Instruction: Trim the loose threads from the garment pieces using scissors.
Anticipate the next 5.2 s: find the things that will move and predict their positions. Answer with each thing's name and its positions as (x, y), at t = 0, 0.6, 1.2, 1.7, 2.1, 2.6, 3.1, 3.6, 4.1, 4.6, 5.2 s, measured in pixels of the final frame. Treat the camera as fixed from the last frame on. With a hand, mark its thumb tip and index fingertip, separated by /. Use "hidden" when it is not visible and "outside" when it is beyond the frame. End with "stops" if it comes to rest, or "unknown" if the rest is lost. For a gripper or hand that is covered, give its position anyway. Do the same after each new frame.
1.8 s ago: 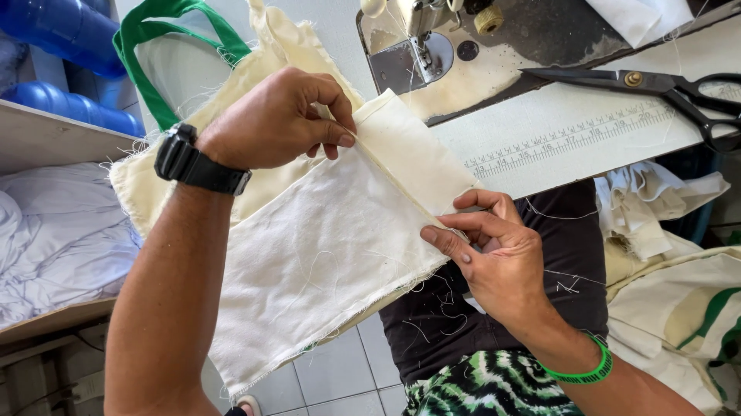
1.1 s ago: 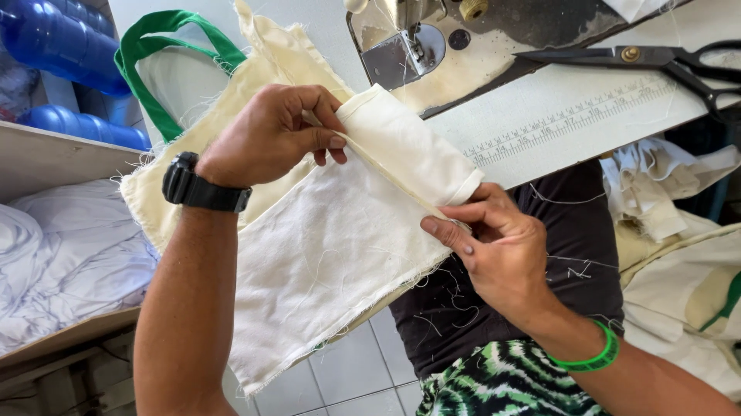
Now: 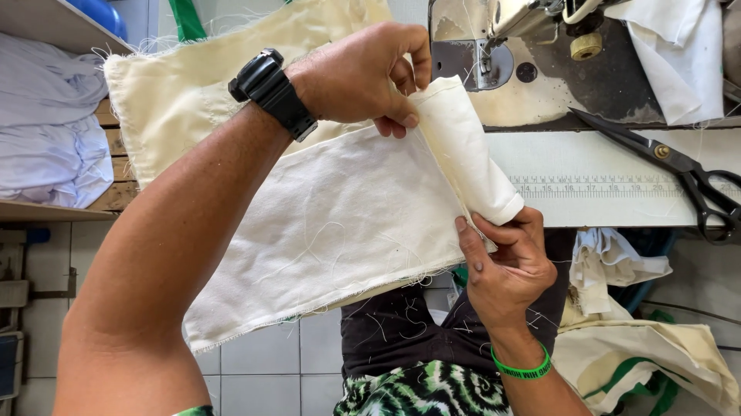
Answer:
cream and white tote bag with green handles: (318, 150) (321, 149) (322, 147) (324, 147) (325, 143) (312, 157) (315, 157) (315, 147) (302, 149) stops
left hand: (416, 122)/(417, 87) (410, 123)/(410, 110) (419, 118)/(429, 100) (420, 117)/(425, 112) (417, 116)/(435, 95) (350, 130)/(368, 83) (405, 199)/(356, 216) (431, 246)/(403, 232) (423, 242)/(411, 228) (418, 245)/(418, 213) (420, 245)/(418, 211)
right hand: (462, 222)/(475, 222) (462, 224)/(475, 223) (463, 221)/(476, 223) (465, 218)/(477, 231) (465, 226)/(483, 213) (511, 214)/(582, 163) (477, 204)/(493, 180) (447, 239)/(454, 226) (450, 231)/(457, 230) (460, 228)/(457, 237) (455, 238)/(452, 231)

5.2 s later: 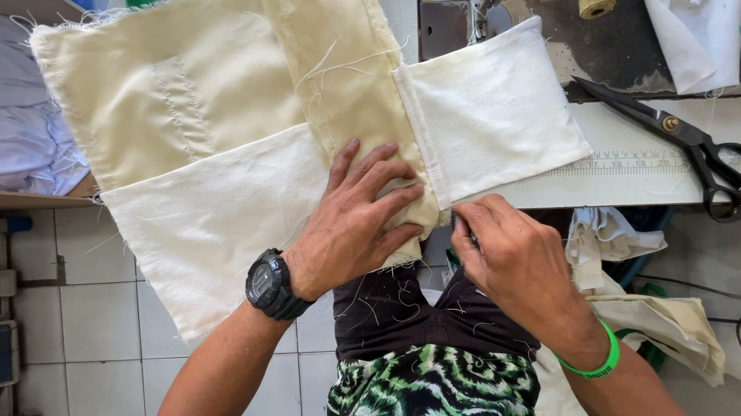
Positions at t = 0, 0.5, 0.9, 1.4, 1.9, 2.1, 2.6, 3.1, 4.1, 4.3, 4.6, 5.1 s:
cream and white tote bag with green handles: (289, 129) (287, 131) (289, 129) (272, 126) (285, 137) (280, 141) (290, 90) (292, 93) (289, 95) (288, 91) (290, 92) (276, 98)
left hand: (423, 228)/(420, 191) (422, 229)/(420, 193) (420, 227)/(421, 189) (405, 229)/(415, 196) (417, 210)/(401, 173) (361, 148)/(287, 88) (319, 137)/(329, 20) (372, 207)/(360, 195) (361, 202)/(357, 197) (354, 218)/(345, 200) (215, 213)/(167, 186) (220, 206)/(210, 237)
right hand: (459, 219)/(457, 212) (450, 213)/(454, 208) (455, 221)/(459, 223) (562, 119)/(558, 125) (516, 177)/(533, 172) (515, 172)/(519, 123) (391, 306)/(395, 280) (414, 180)/(400, 169) (405, 180)/(398, 172) (431, 211)/(431, 198) (418, 274)/(450, 221) (455, 263)/(463, 248)

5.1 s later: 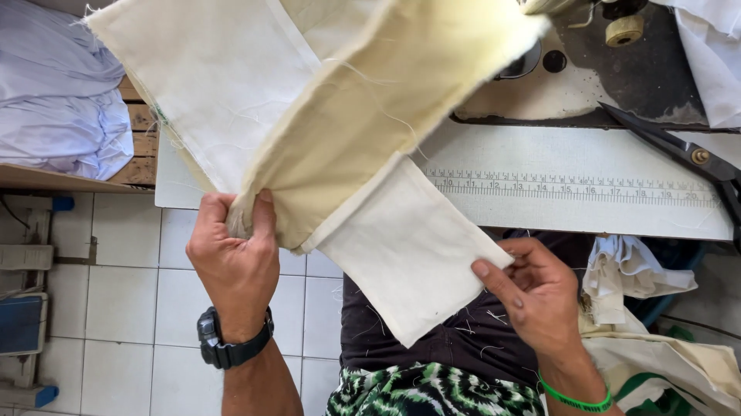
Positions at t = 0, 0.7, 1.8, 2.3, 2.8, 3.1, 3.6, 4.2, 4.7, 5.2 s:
cream and white tote bag with green handles: (324, 98) (382, 103) (348, 94) (366, 83) (358, 78) (364, 86) (346, 80) (356, 74) (360, 73) (364, 71)
left hand: (261, 193)/(249, 221) (445, 161)/(447, 109) (408, 124)/(376, 62) (397, 124)/(395, 64) (374, 110)/(411, 98) (432, 99)/(445, 78) (444, 108)/(495, 12) (454, 100)/(490, 8) (459, 68)/(493, 13) (456, 41)/(558, 7)
right hand: (474, 269)/(483, 256) (599, 148)/(660, 109) (594, 110)/(618, 90) (600, 112)/(626, 91) (593, 118)/(621, 94) (605, 115)/(651, 88) (480, 153)/(476, 125) (497, 148)/(506, 120) (501, 149)/(510, 123) (511, 149)/(515, 127)

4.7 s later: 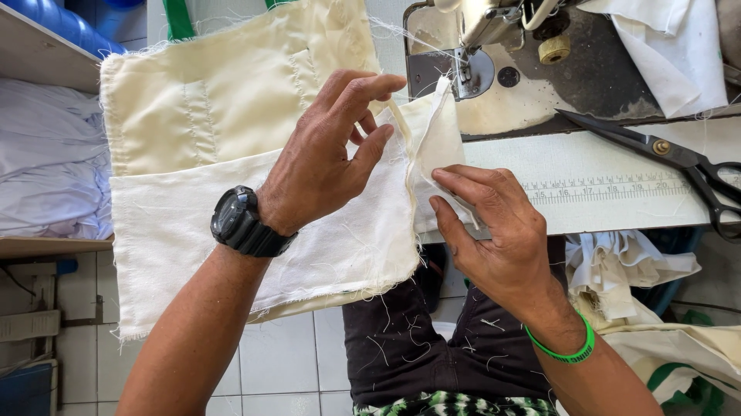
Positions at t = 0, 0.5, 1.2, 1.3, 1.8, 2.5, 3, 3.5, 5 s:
cream and white tote bag with green handles: (289, 153) (291, 151) (298, 149) (308, 141) (295, 151) (290, 153) (288, 154) (285, 159) (295, 147)
left hand: (386, 129)/(401, 84) (380, 106)/(453, 76) (430, 126)/(401, 69) (440, 181)/(399, 109) (335, 224)/(359, 175) (419, 266)/(383, 219) (378, 236)/(377, 233) (361, 226)/(363, 236) (384, 205)/(411, 194)
right hand: (437, 197)/(438, 175) (445, 196)/(441, 179) (503, 186)/(517, 155) (531, 173)/(547, 135) (535, 170)/(529, 145) (419, 221)/(419, 209) (406, 232)/(404, 215) (376, 226)/(387, 222) (546, 143)/(576, 124)

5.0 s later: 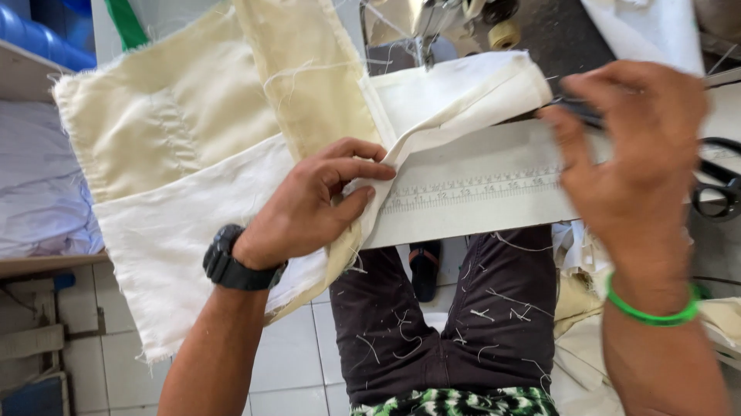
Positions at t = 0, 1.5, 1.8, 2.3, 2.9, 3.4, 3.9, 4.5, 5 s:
cream and white tote bag with green handles: (272, 141) (292, 155) (292, 154) (293, 155) (302, 153) (306, 152) (315, 154) (324, 149) (321, 146)
large black tailor's scissors: (700, 173) (476, 288) (473, 294) (462, 284) (483, 280) (490, 274) (500, 279) (523, 296) (524, 294)
left hand: (370, 194)/(397, 181) (380, 241)/(402, 221) (377, 238)/(400, 218) (383, 244)/(407, 224) (394, 241)/(419, 218) (397, 242)/(420, 224) (399, 243)/(426, 232) (407, 219)/(441, 215) (409, 223)/(431, 210)
right hand: (533, 115)/(562, 93) (417, 250)/(430, 240) (415, 259)/(451, 242) (401, 244)/(418, 245) (414, 240)/(438, 236) (420, 238)/(432, 242) (419, 233)/(431, 241) (451, 252)/(479, 241) (446, 250)/(469, 246)

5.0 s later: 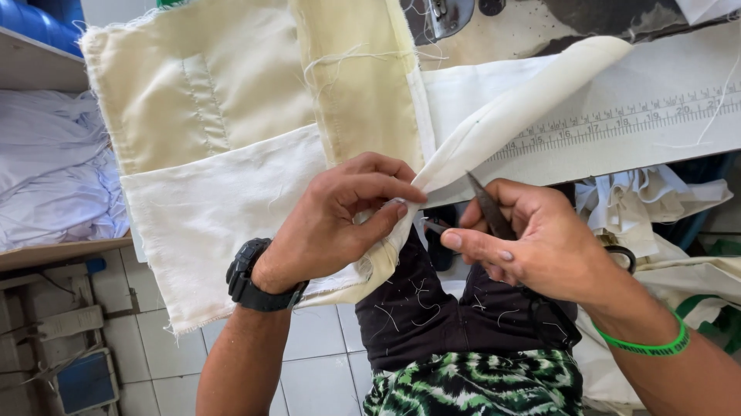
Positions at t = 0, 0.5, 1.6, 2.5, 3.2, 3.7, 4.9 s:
cream and white tote bag with green handles: (301, 129) (302, 133) (298, 128) (276, 133) (264, 144) (264, 149) (281, 154)
large black tailor's scissors: (529, 283) (519, 260) (515, 281) (520, 289) (488, 287) (487, 287) (471, 275)
left hand: (402, 209)/(426, 195) (424, 233)/(435, 206) (395, 210)/(430, 196) (375, 223)/(401, 225) (366, 230)/(388, 209) (361, 239)/(386, 229) (373, 240)/(405, 239)
right hand: (446, 235)/(471, 230) (442, 237)/(464, 234) (470, 259)/(450, 219) (493, 240)/(463, 246) (425, 249)/(453, 243) (420, 253)/(451, 242) (397, 233)/(408, 232)

